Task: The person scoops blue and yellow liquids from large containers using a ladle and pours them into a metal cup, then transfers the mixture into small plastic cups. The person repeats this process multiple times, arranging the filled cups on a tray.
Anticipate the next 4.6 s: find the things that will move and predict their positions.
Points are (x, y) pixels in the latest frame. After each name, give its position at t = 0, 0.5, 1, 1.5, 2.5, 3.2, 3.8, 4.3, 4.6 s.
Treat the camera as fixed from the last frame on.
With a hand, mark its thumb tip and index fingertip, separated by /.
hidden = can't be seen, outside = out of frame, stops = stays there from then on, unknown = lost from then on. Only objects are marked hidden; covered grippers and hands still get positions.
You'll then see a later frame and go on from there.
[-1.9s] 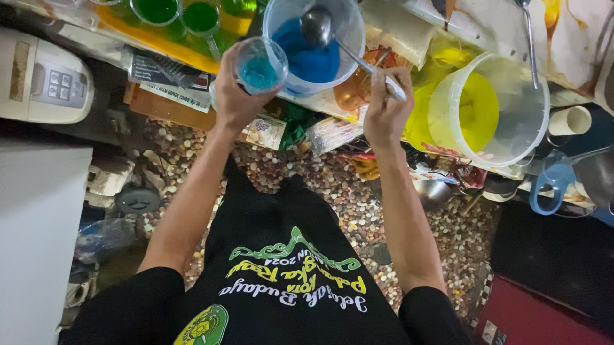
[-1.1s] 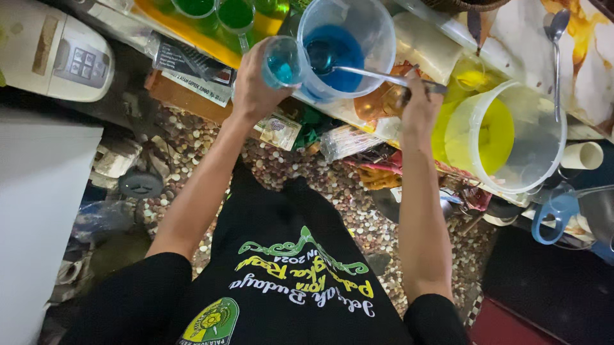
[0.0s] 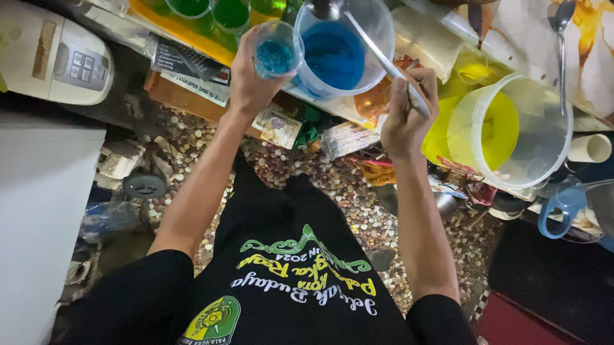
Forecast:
clear plastic cup: (276, 51) (283, 66) (283, 59) (282, 50) (310, 90) (380, 152) (406, 159) (368, 135) (285, 109)
metal ladle: (369, 46) (359, 82) (371, 67) (371, 50) (356, 83) (357, 50) stops
left hand: (294, 74)/(261, 26) (299, 84)/(275, 42) (299, 81)/(271, 33) (297, 73)/(269, 22) (325, 119)/(303, 63) (380, 176)/(384, 131) (405, 178)/(410, 141) (372, 161)/(369, 114) (298, 131)/(280, 88)
right hand: (401, 79)/(391, 76) (367, 79)/(373, 88) (418, 66)/(414, 76) (421, 51)/(415, 75) (369, 91)/(375, 85) (379, 166)/(380, 159) (415, 168)/(416, 155) (381, 154)/(382, 133) (307, 126)/(306, 93)

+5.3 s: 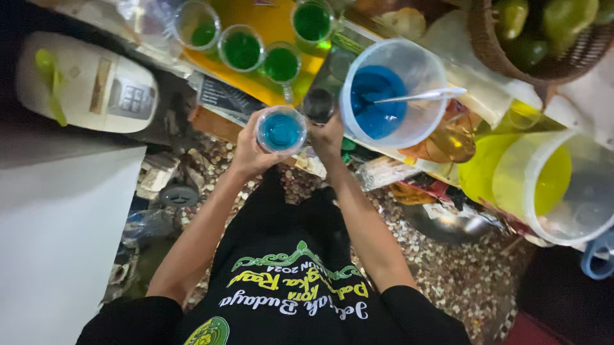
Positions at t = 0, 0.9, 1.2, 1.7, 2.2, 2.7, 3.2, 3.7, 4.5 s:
clear plastic cup: (281, 130) (325, 142) (330, 152) (338, 166) (384, 187) (359, 179) (327, 162) (361, 173) (404, 214)
metal ladle: (405, 98) (405, 98) (399, 98) (398, 134) (422, 167) (404, 129) (402, 112) stops
metal cup: (319, 103) (319, 103) (319, 103) (319, 103) (319, 103) (319, 103) (319, 103) (327, 95) (364, 197)
left hand: (292, 154)/(277, 111) (336, 167)/(323, 122) (340, 177)/(329, 130) (344, 195)/(339, 144) (386, 214)/(390, 167) (368, 202)/(361, 157) (327, 192)/(327, 138) (336, 108)/(314, 67) (362, 219)/(376, 182)
right hand: (298, 108)/(321, 92) (436, 117)/(466, 106) (427, 93)/(436, 93) (407, 155)/(406, 147) (440, 203)/(444, 196) (430, 153)/(457, 140) (309, 175)/(332, 144) (338, 179)/(370, 159) (389, 220)/(424, 205)

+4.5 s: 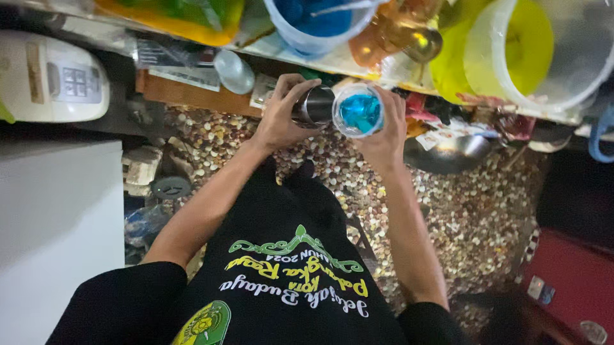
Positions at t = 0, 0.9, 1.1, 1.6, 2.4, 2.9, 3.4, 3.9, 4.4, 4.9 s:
clear plastic cup: (358, 110) (456, 154) (437, 146) (383, 92) (241, 9) stops
metal ladle: (341, 8) (341, 8) (341, 8) (341, 8) (341, 8) (341, 8) (341, 8) outside (380, 21) (393, 42)
metal cup: (314, 105) (381, 147) (375, 144) (325, 116) (213, 53) (235, 40) (259, 44) (272, 64) (324, 78) (381, 100)
left hand: (318, 132)/(317, 80) (388, 171)/(391, 132) (381, 167)/(382, 130) (340, 139)/(325, 93) (232, 76)/(192, 21) (250, 59)/(225, 8) (278, 64)/(249, 12) (289, 84)/(262, 34) (334, 102)/(325, 46) (396, 123)/(388, 74)
right hand: (345, 123)/(372, 88) (443, 161)/(453, 141) (430, 141)/(416, 136) (363, 121)/(394, 73) (217, 25)/(232, 2) (347, 9)/(332, 5) outside outside (389, 49)/(391, 29) (433, 73)/(427, 59)

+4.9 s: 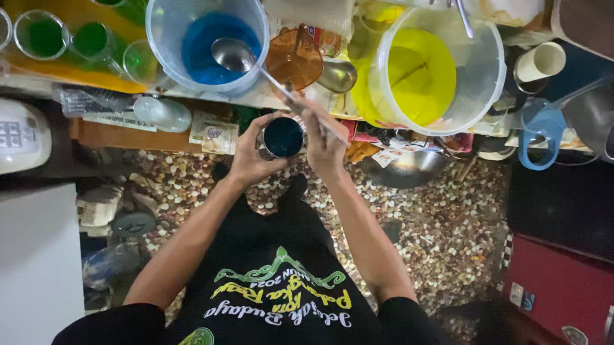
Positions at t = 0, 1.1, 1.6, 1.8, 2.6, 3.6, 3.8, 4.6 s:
metal ladle: (278, 86) (453, 116) (483, 110) (501, 108) (478, 117) (472, 114) (484, 113) (452, 121)
metal cup: (281, 138) (364, 140) (373, 104) (371, 98) (366, 87) (361, 108) (362, 104) (355, 98)
left hand: (295, 160)/(277, 116) (376, 163)/(367, 119) (382, 128)/(373, 83) (382, 121)/(371, 77) (379, 108)/(364, 66) (371, 131)/(362, 87) (373, 129)/(362, 86) (368, 121)/(355, 77)
right hand: (309, 115)/(301, 103) (475, 102)/(471, 95) (520, 107)/(526, 100) (543, 105)/(555, 99) (481, 124)/(477, 120) (508, 119)/(513, 114) (522, 125)/(533, 118) (499, 147)/(500, 141)

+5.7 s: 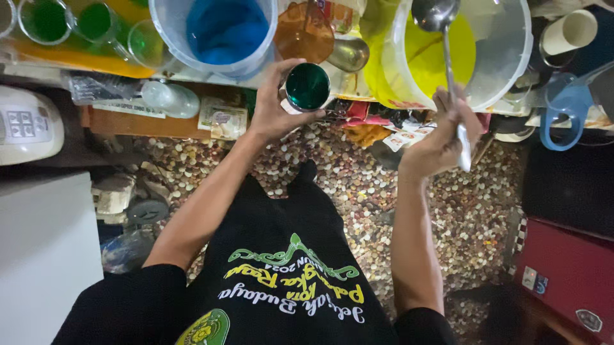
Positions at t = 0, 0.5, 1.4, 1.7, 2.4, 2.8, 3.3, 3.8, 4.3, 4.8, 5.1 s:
clear plastic cup: (151, 44) (151, 44) (151, 44) (151, 44) (155, 47) (161, 69) (180, 101) (247, 132) (271, 145) (262, 141) (240, 125)
metal ladle: (449, 77) (343, 64) (320, 10) stops
metal cup: (306, 88) (256, 88) (166, 93) (162, 97) (186, 96) (191, 96) (211, 102) (287, 128) (307, 146) (278, 125) (284, 112)
left hand: (322, 114)/(302, 62) (276, 112)/(250, 61) (183, 122)/(147, 64) (179, 123)/(145, 65) (184, 80)/(132, 45) (183, 84)/(137, 51) (195, 124)/(164, 75) (261, 157)/(239, 110) (282, 170)/(265, 127) (278, 166)/(260, 123) (254, 154)/(231, 102)
right hand: (458, 109)/(462, 100) (362, 80)/(362, 68) (183, 124)/(185, 71) (169, 115)/(168, 66) (168, 111)/(193, 71) (176, 115)/(194, 71) (207, 123)/(207, 73) (295, 148)/(275, 104) (319, 150)/(291, 130) (272, 142)/(244, 137) (269, 137)/(285, 86)

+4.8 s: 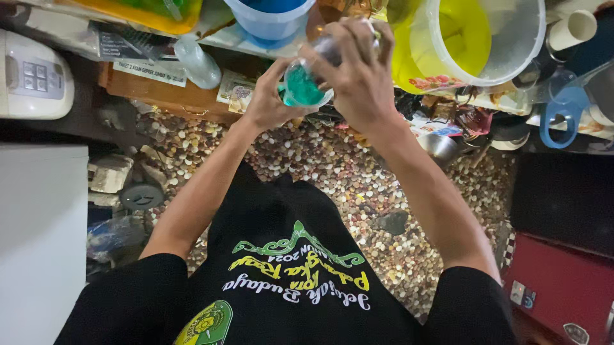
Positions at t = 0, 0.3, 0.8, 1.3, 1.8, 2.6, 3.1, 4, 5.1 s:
clear plastic cup: (304, 84) (286, 64) (232, 18) (203, 10) outside outside outside stops
metal ladle: outside outside outside outside outside outside outside outside (535, 67)
metal cup: (336, 50) (344, 36) (296, 32) (255, 15) (250, 4) (250, 11) (269, 21) (308, 47) (410, 64)
left hand: (316, 110)/(307, 62) (297, 93)/(283, 37) (248, 52)/outside (228, 28)/outside (216, 13)/outside outside (218, 18)/outside (327, 72)/(295, 26) (417, 90)/(410, 45)
right hand: (322, 74)/(304, 54) (322, 65)/(350, 7) (279, 62)/(297, 9) (240, 47)/outside (235, 38)/outside (235, 43)/outside (249, 51)/outside outside (565, 69)/(571, 69)

